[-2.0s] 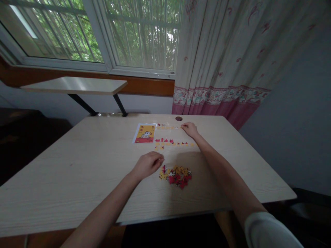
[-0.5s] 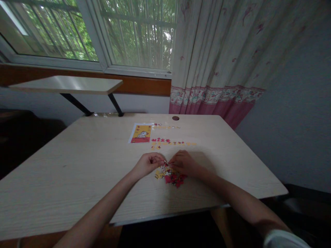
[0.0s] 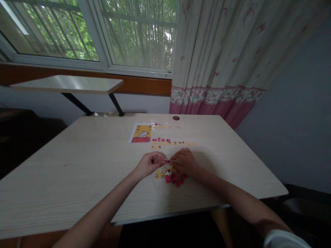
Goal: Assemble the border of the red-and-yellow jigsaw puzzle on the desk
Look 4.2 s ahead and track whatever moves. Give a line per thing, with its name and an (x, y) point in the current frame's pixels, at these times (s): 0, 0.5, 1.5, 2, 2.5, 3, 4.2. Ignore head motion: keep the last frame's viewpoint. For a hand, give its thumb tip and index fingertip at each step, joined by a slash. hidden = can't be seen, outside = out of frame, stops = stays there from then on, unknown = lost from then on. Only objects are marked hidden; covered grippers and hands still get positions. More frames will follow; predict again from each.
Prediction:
red-and-white puzzle piece: (168, 161) (184, 142) (168, 124) stops
white-and-yellow puzzle piece: hidden hidden hidden hidden hidden (162, 166) (168, 162)
left hand: (165, 163)/(163, 163) (160, 163)/(160, 164) (160, 163)/(160, 165) (160, 163)/(160, 165) (159, 165)/(163, 162) (159, 166)/(162, 165) (165, 163)/(166, 161)
right hand: (170, 163)/(171, 162) (187, 142)/(187, 143) (168, 124)/(170, 124) (169, 125)/(169, 124) (173, 153)/(173, 154) (176, 161)/(174, 161) (171, 163)/(172, 163)

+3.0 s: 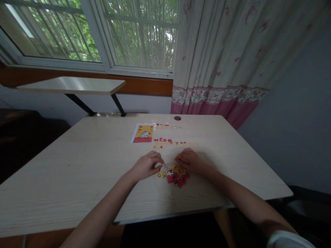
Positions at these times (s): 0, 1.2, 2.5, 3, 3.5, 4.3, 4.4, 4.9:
white-and-yellow puzzle piece: (163, 166) (170, 162) (186, 127) stops
left hand: (161, 166)/(164, 165) (166, 163)/(167, 161) (163, 164)/(163, 166) (163, 164)/(163, 166) (164, 165)/(164, 167) (168, 166)/(169, 165) (169, 167)/(170, 162) (169, 165)/(169, 162)
right hand: (177, 162)/(176, 161) (173, 163)/(173, 163) (187, 128)/(188, 128) (188, 128)/(187, 127) (181, 169)/(179, 166) (178, 164)/(178, 164) (176, 164)/(176, 164) (175, 160)/(174, 158)

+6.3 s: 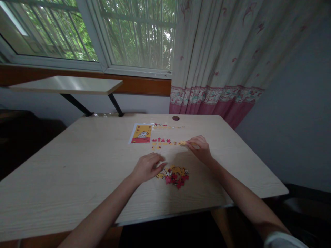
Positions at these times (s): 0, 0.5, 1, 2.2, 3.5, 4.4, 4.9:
yellow puzzle piece: (184, 143) (193, 128) (191, 128) stops
yellow, white and black puzzle piece: hidden hidden hidden (182, 169) (172, 154) (191, 128) (195, 127)
left hand: (164, 165)/(163, 162) (165, 166)/(163, 166) (165, 166)/(162, 166) (165, 166)/(163, 167) (165, 163)/(166, 156) (162, 164)/(163, 161) (162, 164)/(163, 160)
right hand: (187, 144)/(187, 144) (195, 128)/(194, 128) (192, 127)/(192, 127) (185, 170)/(183, 169) (177, 154)/(177, 155) (193, 129)/(194, 129) (196, 129)/(196, 128)

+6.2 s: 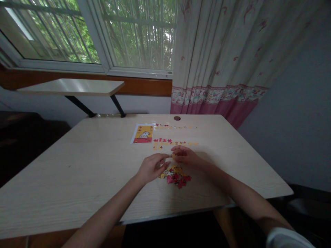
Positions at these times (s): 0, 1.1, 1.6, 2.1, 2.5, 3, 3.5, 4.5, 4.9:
yellow puzzle piece: (173, 156) (182, 145) (181, 142) (161, 132) (162, 131) (157, 130) stops
left hand: (168, 164)/(169, 158) (166, 163)/(168, 156) (166, 163)/(167, 161) (165, 163)/(166, 162) (165, 163)/(166, 163) (165, 163)/(165, 163) (165, 163)/(165, 163) (165, 164)/(167, 164) (170, 169)/(173, 167)
right hand: (175, 160)/(173, 152) (182, 148)/(183, 146) (182, 145)/(182, 142) (161, 132)/(163, 131) (163, 132)/(163, 131) (159, 131)/(158, 131) (165, 144)/(164, 145) (179, 167)/(175, 167) (180, 166)/(176, 163)

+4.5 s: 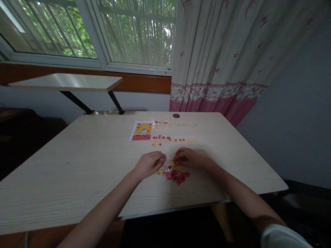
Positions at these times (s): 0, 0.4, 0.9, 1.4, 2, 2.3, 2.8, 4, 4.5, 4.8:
yellow puzzle piece with red spot: hidden (174, 161) (172, 161) (169, 158) (168, 155) (167, 154) (179, 142) (164, 144) stops
left hand: (164, 161)/(165, 161) (169, 166)/(171, 164) (168, 162)/(170, 163) (168, 163)/(168, 163) (166, 157)/(166, 158) (166, 156)/(165, 158) (165, 159)/(164, 161) stops
right hand: (178, 164)/(174, 164) (179, 163)/(175, 160) (177, 162)/(174, 162) (169, 163)/(168, 156) (170, 155)/(170, 156) (169, 158)/(169, 152) (179, 146)/(180, 142) (165, 146)/(165, 145) (174, 150)/(173, 150) (183, 166)/(179, 160)

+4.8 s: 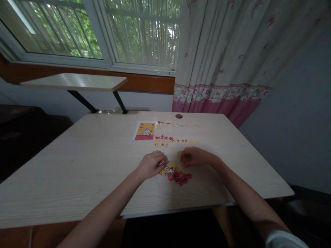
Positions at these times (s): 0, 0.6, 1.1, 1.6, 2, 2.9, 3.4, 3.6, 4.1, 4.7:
yellow puzzle piece with dark marks: (182, 163) (175, 160) (170, 155) (184, 138) (186, 136) (171, 145) stops
right hand: (185, 166)/(182, 161) (179, 162)/(176, 160) (171, 162)/(169, 153) (182, 143)/(184, 138) (185, 140)/(187, 135) (173, 147)/(173, 146) (173, 151)/(171, 152) (177, 166)/(173, 164) (179, 164)/(175, 163) (177, 163)/(176, 161)

